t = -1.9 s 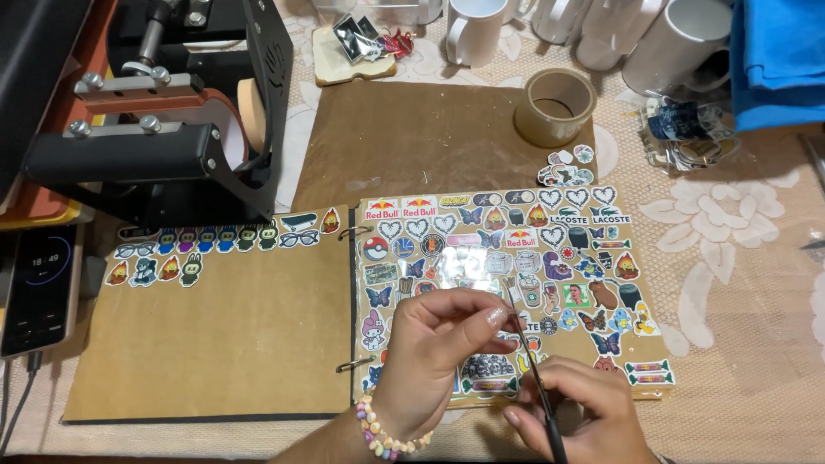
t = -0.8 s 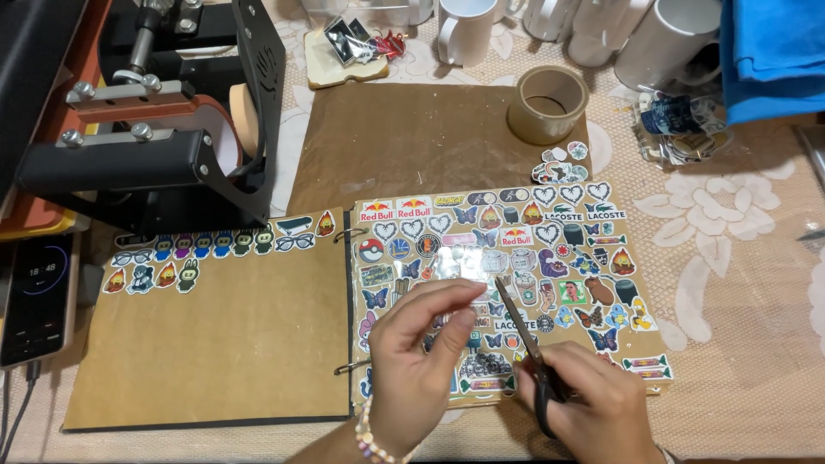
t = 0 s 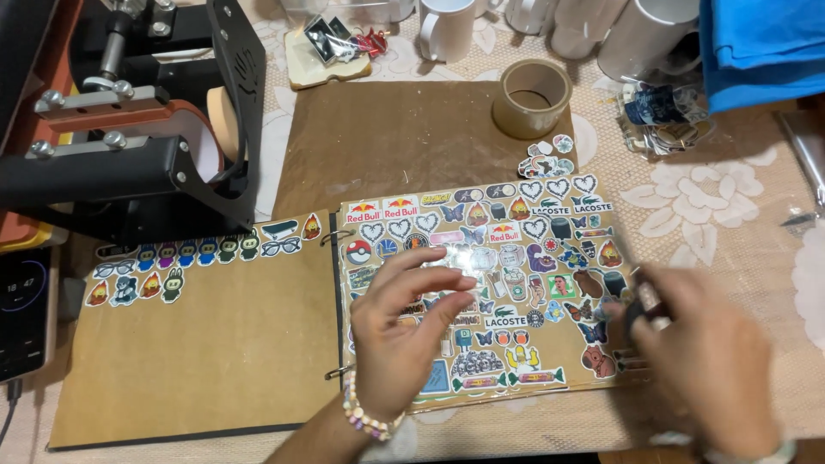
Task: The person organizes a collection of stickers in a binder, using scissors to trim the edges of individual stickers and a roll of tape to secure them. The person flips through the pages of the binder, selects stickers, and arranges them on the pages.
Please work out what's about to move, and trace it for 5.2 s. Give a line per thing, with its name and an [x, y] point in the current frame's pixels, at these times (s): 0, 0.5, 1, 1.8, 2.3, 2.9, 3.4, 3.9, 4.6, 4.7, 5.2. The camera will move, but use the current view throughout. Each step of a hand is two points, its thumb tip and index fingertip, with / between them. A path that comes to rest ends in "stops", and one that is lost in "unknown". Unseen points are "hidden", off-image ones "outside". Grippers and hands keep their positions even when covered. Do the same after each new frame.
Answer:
black-handled scissors: [638, 290] [670, 240] stops
small dark butterfly sticker: hidden hidden [542, 156] [504, 304] [509, 338] [510, 329] [506, 332] [735, 230] [672, 279] [654, 279] [620, 338]
left hand: [470, 293]/[460, 275] [443, 286]/[441, 264] [433, 274]/[444, 271] [453, 298]/[443, 272] [480, 332]/[467, 327] [470, 368]/[473, 342] [485, 327]/[424, 268] [461, 310]/[402, 251] [434, 332]/[436, 328] [432, 340]/[436, 334] [550, 416]/[564, 383]
right hand: [616, 314]/[635, 270] [578, 181]/[573, 171] [549, 174]/[550, 164] [536, 319]/[522, 310] [534, 353]/[513, 342] [532, 354]/[509, 341] [529, 352]/[511, 340] [735, 249]/[751, 241] [687, 292]/[687, 275] [669, 289]/[666, 270] [633, 339]/[629, 325]

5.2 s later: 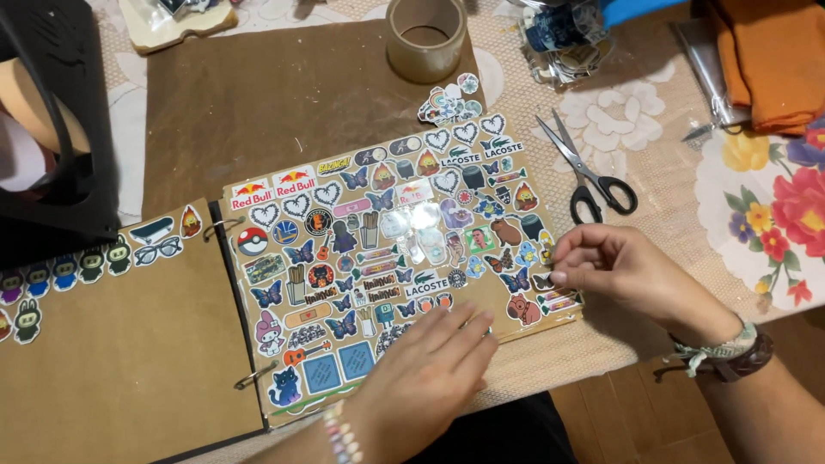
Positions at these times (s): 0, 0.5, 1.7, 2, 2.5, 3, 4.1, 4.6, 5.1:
small dark butterfly sticker: [544, 281] [492, 295] [466, 284] [472, 292] stops
left hand: [480, 375]/[491, 339] [463, 388]/[474, 363] [482, 415]/[466, 321] [437, 399]/[443, 350] [325, 320]/[315, 301] [333, 324]/[324, 302] [332, 322]/[326, 304] [407, 146]/[401, 159] [446, 124]/[448, 108]
right hand: [556, 280]/[551, 266] [503, 292]/[506, 284] [474, 290]/[480, 275] [476, 289]/[485, 275] [475, 283]/[457, 262] [433, 315]/[407, 284] [370, 272]/[366, 266] [525, 88]/[521, 94] [516, 101]/[514, 101]

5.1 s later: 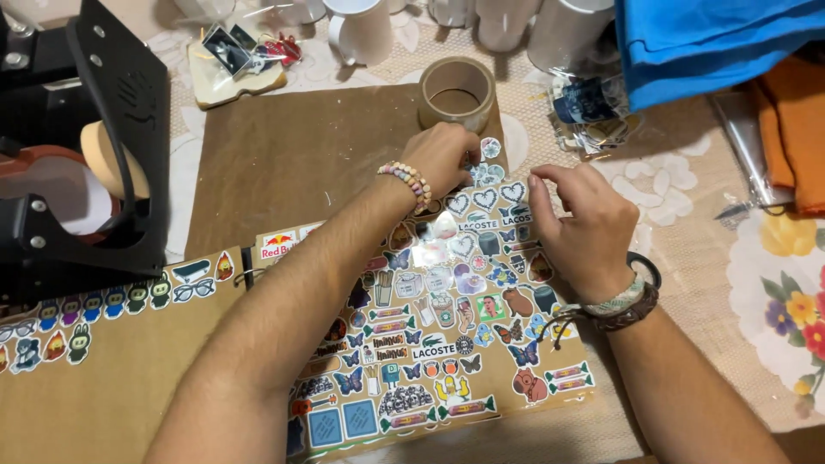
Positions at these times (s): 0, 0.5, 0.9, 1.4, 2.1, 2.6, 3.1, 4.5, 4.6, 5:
small blue and white sticker: hidden [472, 161] [452, 314] [471, 354] [470, 358] [461, 301] [459, 292] [472, 268] stops
left hand: [471, 181]/[474, 166] [466, 170]/[463, 172] [445, 322]/[444, 320] [450, 383]/[451, 366] [453, 381]/[459, 368] [450, 313]/[446, 303] [449, 291]/[450, 286] [468, 266]/[468, 275] [467, 261]/[468, 271] [472, 263]/[474, 254]
right hand: [536, 177]/[534, 175] [514, 204]/[517, 198] [481, 340]/[489, 331] [477, 363]/[487, 357] [481, 374]/[480, 353] [556, 305]/[479, 295] [467, 287]/[468, 285] [472, 286]/[480, 254] [472, 284]/[478, 255] [476, 277]/[482, 251]

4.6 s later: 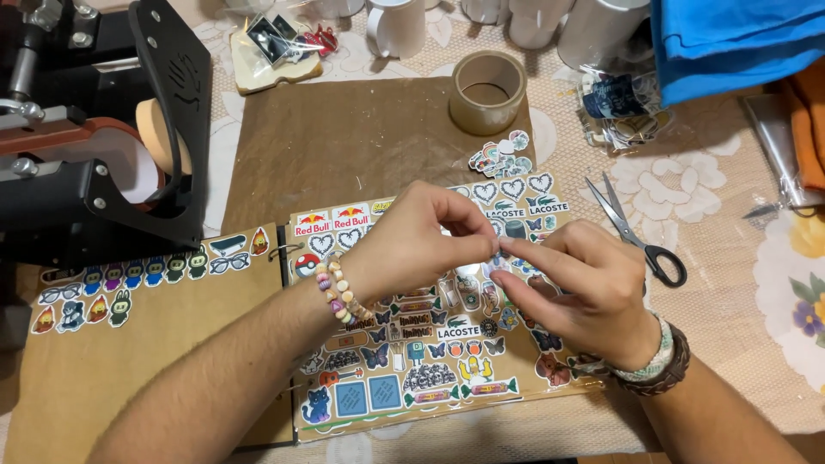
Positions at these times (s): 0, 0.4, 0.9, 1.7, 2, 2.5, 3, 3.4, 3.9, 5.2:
small blue and white sticker: [499, 255] [498, 256] [510, 251] [519, 346] [515, 340] [515, 337] [517, 341] [515, 341] [515, 341] hidden
left hand: [495, 247]/[495, 256] [500, 249]/[501, 240] [513, 246]/[497, 202] [474, 374]/[471, 368] [479, 359]/[485, 350] [498, 423]/[497, 339] [501, 430]/[507, 336] [507, 431]/[501, 341] [498, 420]/[490, 352] [339, 326]/[339, 322]
right hand: [498, 269]/[507, 239] [503, 263]/[511, 237] [516, 259]/[524, 239] [525, 359]/[527, 339] [522, 354]/[523, 331] [522, 351]/[520, 329] [520, 355]/[522, 323] [563, 333]/[565, 315] [525, 286]/[525, 259] [307, 191]/[313, 189]

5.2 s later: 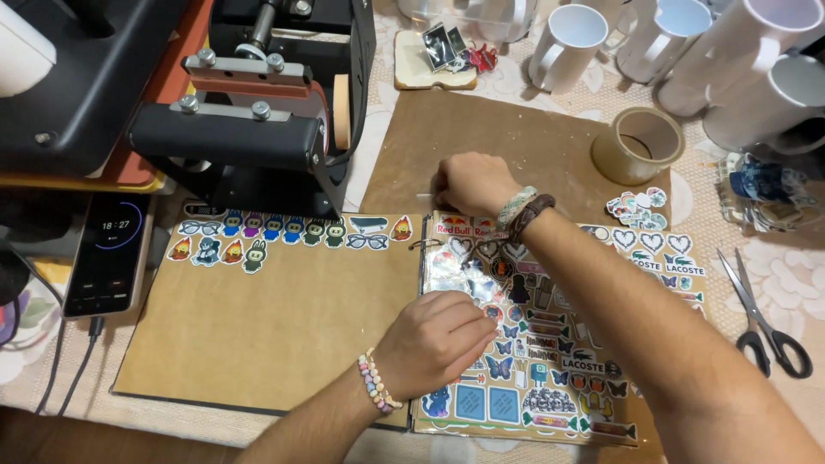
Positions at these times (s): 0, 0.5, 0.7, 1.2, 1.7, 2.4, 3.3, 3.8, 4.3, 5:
small strip of clear tape: hidden [442, 174] [455, 233] [544, 328] [623, 343] [619, 376] [588, 383] [669, 383] hidden hidden
left hand: [494, 333]/[493, 329] [491, 329]/[494, 324] [459, 289]/[460, 263] [534, 328]/[535, 315] [608, 356]/[616, 337] [612, 388]/[605, 332] [565, 378]/[560, 336] [530, 344]/[539, 332] [520, 338]/[529, 330] [494, 334]/[502, 326]
right hand: [441, 195]/[443, 194] [447, 180]/[449, 187] [457, 233]/[463, 237] [560, 345]/[552, 332] [641, 359]/[633, 344] [644, 408]/[633, 387] [638, 410]/[611, 387] [669, 394]/[696, 390] outside [648, 176]/[635, 164]

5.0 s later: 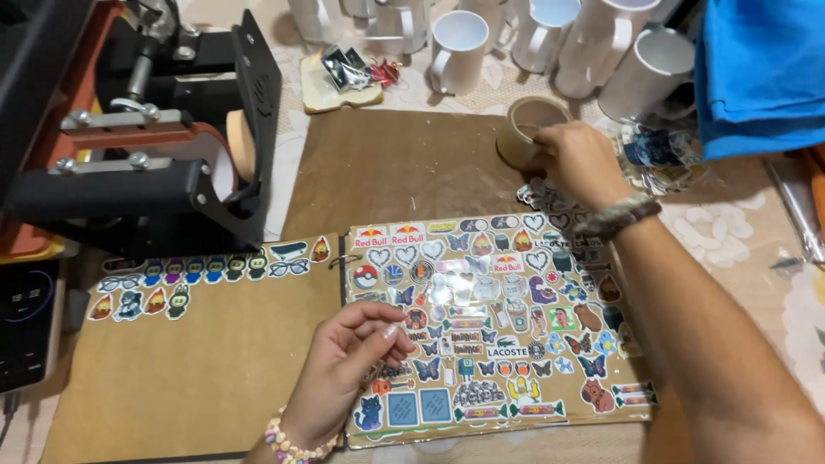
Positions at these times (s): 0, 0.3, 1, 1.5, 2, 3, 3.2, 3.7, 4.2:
roll of clear packing tape: [532, 133] [533, 185] [557, 281] [540, 294] [536, 281] [527, 287] [527, 320] [525, 327] [538, 357]
left hand: [395, 329]/[406, 320] [403, 295]/[411, 284] [539, 342]/[529, 229] [507, 316]/[510, 228] [479, 279]/[508, 227] [485, 290]/[520, 258] [552, 379]/[570, 340] [505, 286]/[538, 279] [484, 271]/[530, 257]
right hand: [544, 157]/[532, 147] [554, 238]/[549, 225] [571, 322]/[552, 315] [541, 340]/[615, 312] [531, 340]/[590, 296] [513, 371]/[558, 296] [507, 387]/[536, 315] [516, 372]/[533, 340] [546, 427]/[547, 373]

